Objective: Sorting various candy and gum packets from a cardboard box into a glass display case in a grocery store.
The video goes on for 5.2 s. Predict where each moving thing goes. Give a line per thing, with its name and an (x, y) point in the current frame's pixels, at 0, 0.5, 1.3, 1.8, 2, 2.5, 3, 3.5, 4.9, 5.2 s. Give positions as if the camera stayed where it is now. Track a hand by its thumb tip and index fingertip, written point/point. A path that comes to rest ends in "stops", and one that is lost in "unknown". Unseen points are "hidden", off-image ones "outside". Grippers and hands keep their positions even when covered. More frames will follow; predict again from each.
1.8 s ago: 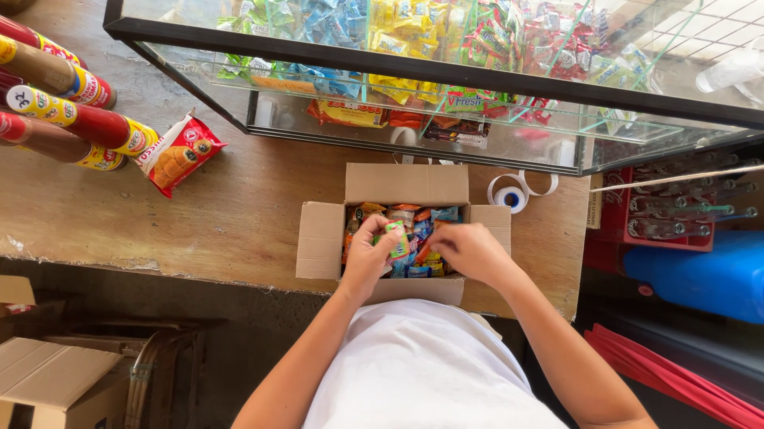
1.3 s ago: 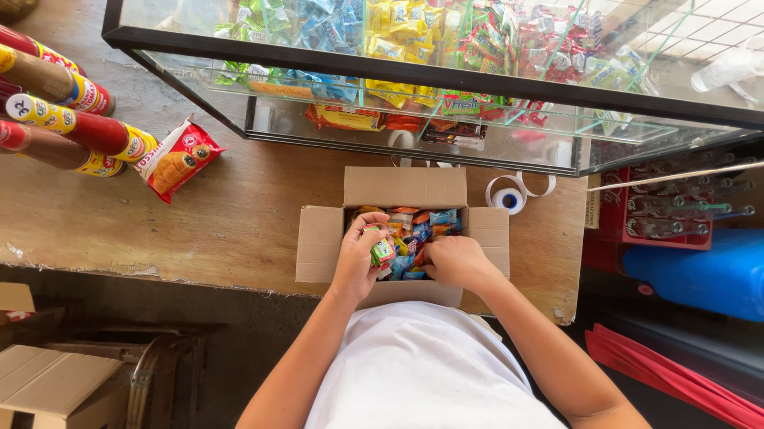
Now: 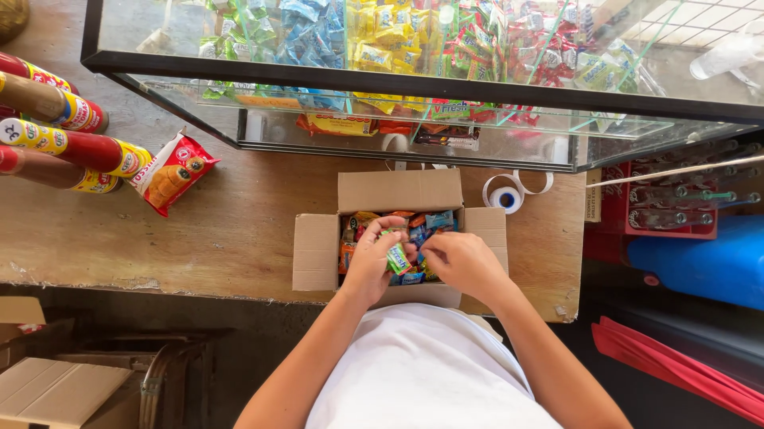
bunch of green gum packets: (398, 256) (387, 261) (395, 255) (387, 257) (388, 256) (422, 235) (464, 198) (480, 123) hidden hidden
left hand: (398, 233)/(400, 224) (394, 231)/(395, 226) (399, 237)/(399, 223) (393, 232)/(393, 222) (391, 234)/(396, 220) (411, 222)/(429, 195) (470, 191)/(453, 159) (477, 140)/(471, 109) (396, 254)/(404, 234) (381, 257)/(391, 236)
right hand: (428, 254)/(427, 255) (435, 263)/(424, 258) (425, 244)/(422, 238) (426, 271)/(423, 270) (425, 267)/(425, 264) (433, 232)/(433, 214) (465, 205)/(467, 175) (495, 112)/(502, 86) (450, 226)/(443, 219) (436, 240)/(437, 228)

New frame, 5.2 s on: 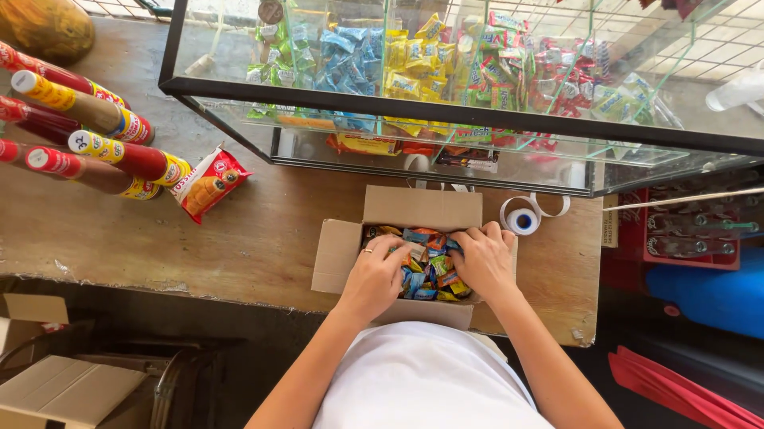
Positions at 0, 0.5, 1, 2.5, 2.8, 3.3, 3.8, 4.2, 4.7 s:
bunch of blue candy packets: hidden (444, 250) hidden (485, 242) (449, 252) (415, 239) (402, 235) (347, 128) (333, 73)
left hand: (398, 267)/(409, 247) (417, 282)/(410, 273) (382, 257)/(381, 254) (405, 275)/(401, 274) (419, 259)/(416, 261) (388, 219)/(404, 220) (393, 211)/(400, 204) (327, 109)/(329, 92) (293, 50)/(318, 42)
right hand: (453, 253)/(454, 241) (448, 247)/(442, 243) (409, 244)/(403, 235) (486, 222)/(483, 224) (448, 237)/(439, 236) (414, 247)/(408, 219) (422, 231)/(417, 201) (434, 229)/(432, 212) (421, 232)/(418, 217)

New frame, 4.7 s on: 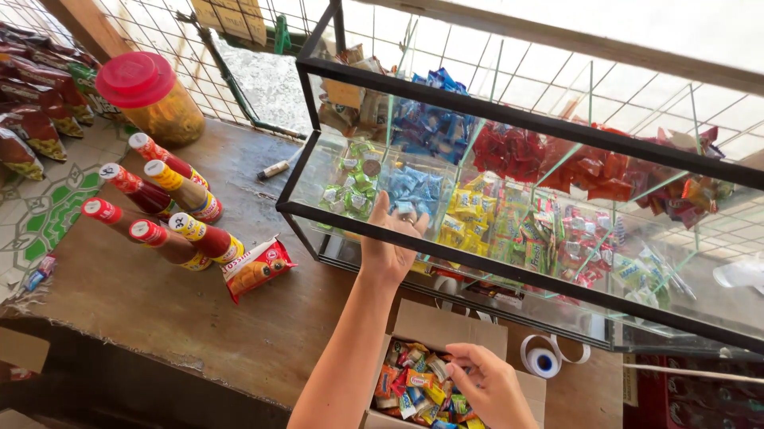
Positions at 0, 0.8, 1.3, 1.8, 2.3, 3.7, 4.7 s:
left hand: (382, 195)/(397, 188) (399, 259)/(408, 249) (411, 351)/(411, 340) (425, 360)/(424, 349) (429, 363)/(425, 360) (371, 350)/(375, 327) (375, 351)/(379, 337)
right hand: (452, 368)/(451, 351) (407, 399)/(404, 360) (441, 422)/(442, 396) (479, 394)/(479, 380) (503, 382)/(502, 374) (441, 390)/(439, 378) (446, 400)/(428, 383)

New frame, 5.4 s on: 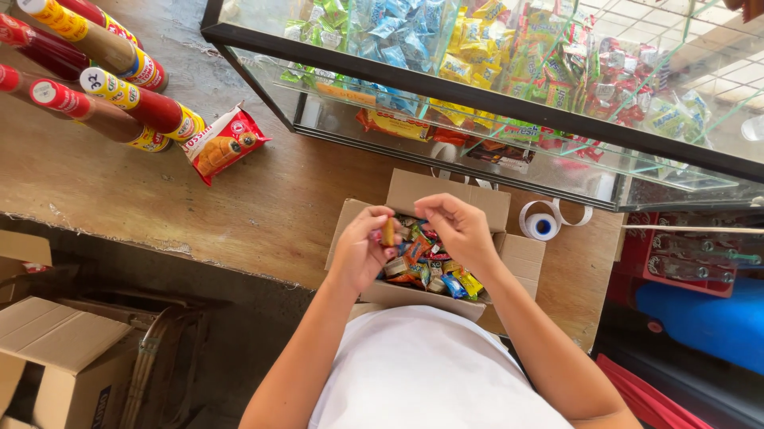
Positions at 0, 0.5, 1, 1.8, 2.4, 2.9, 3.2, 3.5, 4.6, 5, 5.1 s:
bunch of assorted colorful candy packets: (387, 235) (356, 237) (361, 236) (366, 238) (380, 243) (357, 236) (359, 236) (364, 238) (350, 240) (383, 240) (388, 241)
left hand: (377, 216)/(386, 213) (350, 215)/(358, 215) (358, 214)/(363, 214) (365, 217)/(371, 217) (401, 242)/(404, 236) (357, 219)/(359, 219) (373, 231)/(375, 218) (387, 236)/(383, 231) (364, 227)/(354, 226) (403, 245)/(405, 233) (410, 246)/(413, 237)
right hand: (425, 217)/(415, 210) (395, 260)/(398, 247) (399, 248)/(386, 235) (402, 257)/(404, 243) (405, 240)/(408, 233) (387, 275)/(384, 264) (404, 275)/(399, 269) (418, 257)/(416, 251) (382, 266)/(384, 262) (414, 243)/(408, 235) (417, 240)/(410, 231)

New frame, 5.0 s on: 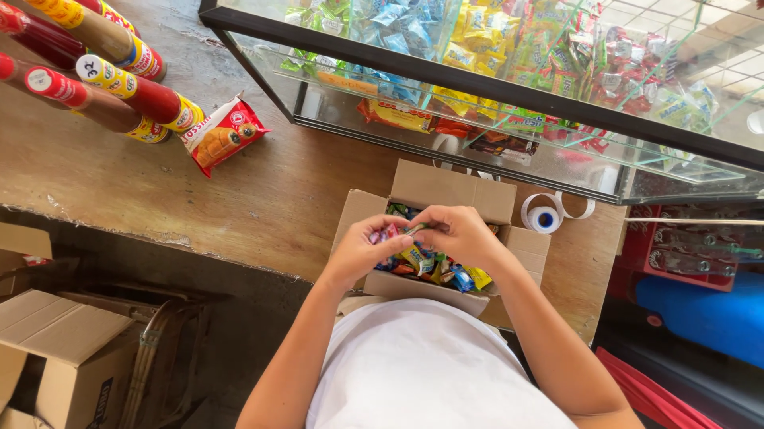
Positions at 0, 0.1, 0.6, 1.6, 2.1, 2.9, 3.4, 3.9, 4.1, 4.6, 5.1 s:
bunch of assorted colorful candy packets: (387, 235) (392, 235) (377, 236) (375, 240) (387, 245) (502, 258) (530, 273) (474, 266) (468, 263) (480, 261) (549, 263)
left hand: (407, 239)/(408, 228) (414, 240)/(417, 231) (375, 217)/(376, 218) (377, 233)/(388, 212) (391, 236)/(392, 220) (514, 255)/(520, 239) (461, 271)/(477, 268) (423, 256)/(437, 250) (414, 251)/(431, 243) (439, 254)/(443, 249) (459, 272)/(456, 268)
right hand: (418, 238)/(412, 230) (421, 235)/(414, 226) (472, 269)/(476, 244) (431, 272)/(418, 245) (475, 264)/(473, 251) (510, 217)/(477, 221) (528, 248)/(527, 247) (469, 267)/(467, 256) (464, 263)/(464, 252) (466, 264)/(473, 254) (559, 256)/(562, 244)

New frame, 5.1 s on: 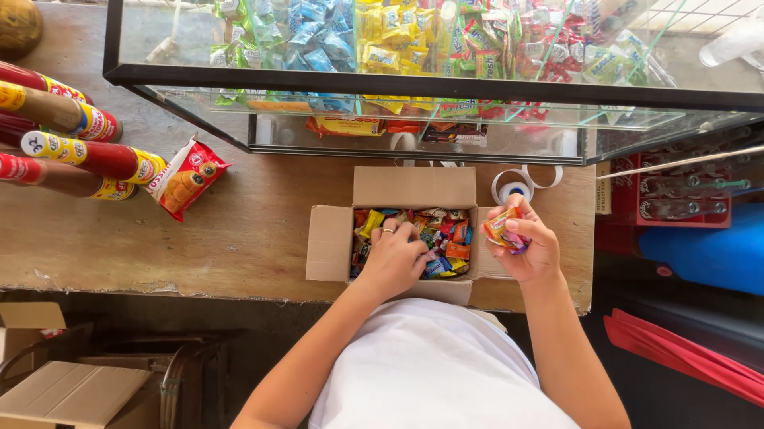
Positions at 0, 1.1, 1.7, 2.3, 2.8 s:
bunch of assorted colorful candy packets: (505, 231) (507, 229) (513, 225) (455, 250) (473, 238)
left hand: (426, 258)/(423, 255) (382, 222)/(386, 216) (372, 264)/(383, 252) (412, 245)/(419, 238) (425, 241)/(420, 221)
right hand: (512, 222)/(513, 210) (516, 217)/(506, 203) (520, 213)/(516, 195) (451, 233)/(446, 222) (474, 227)/(467, 212)

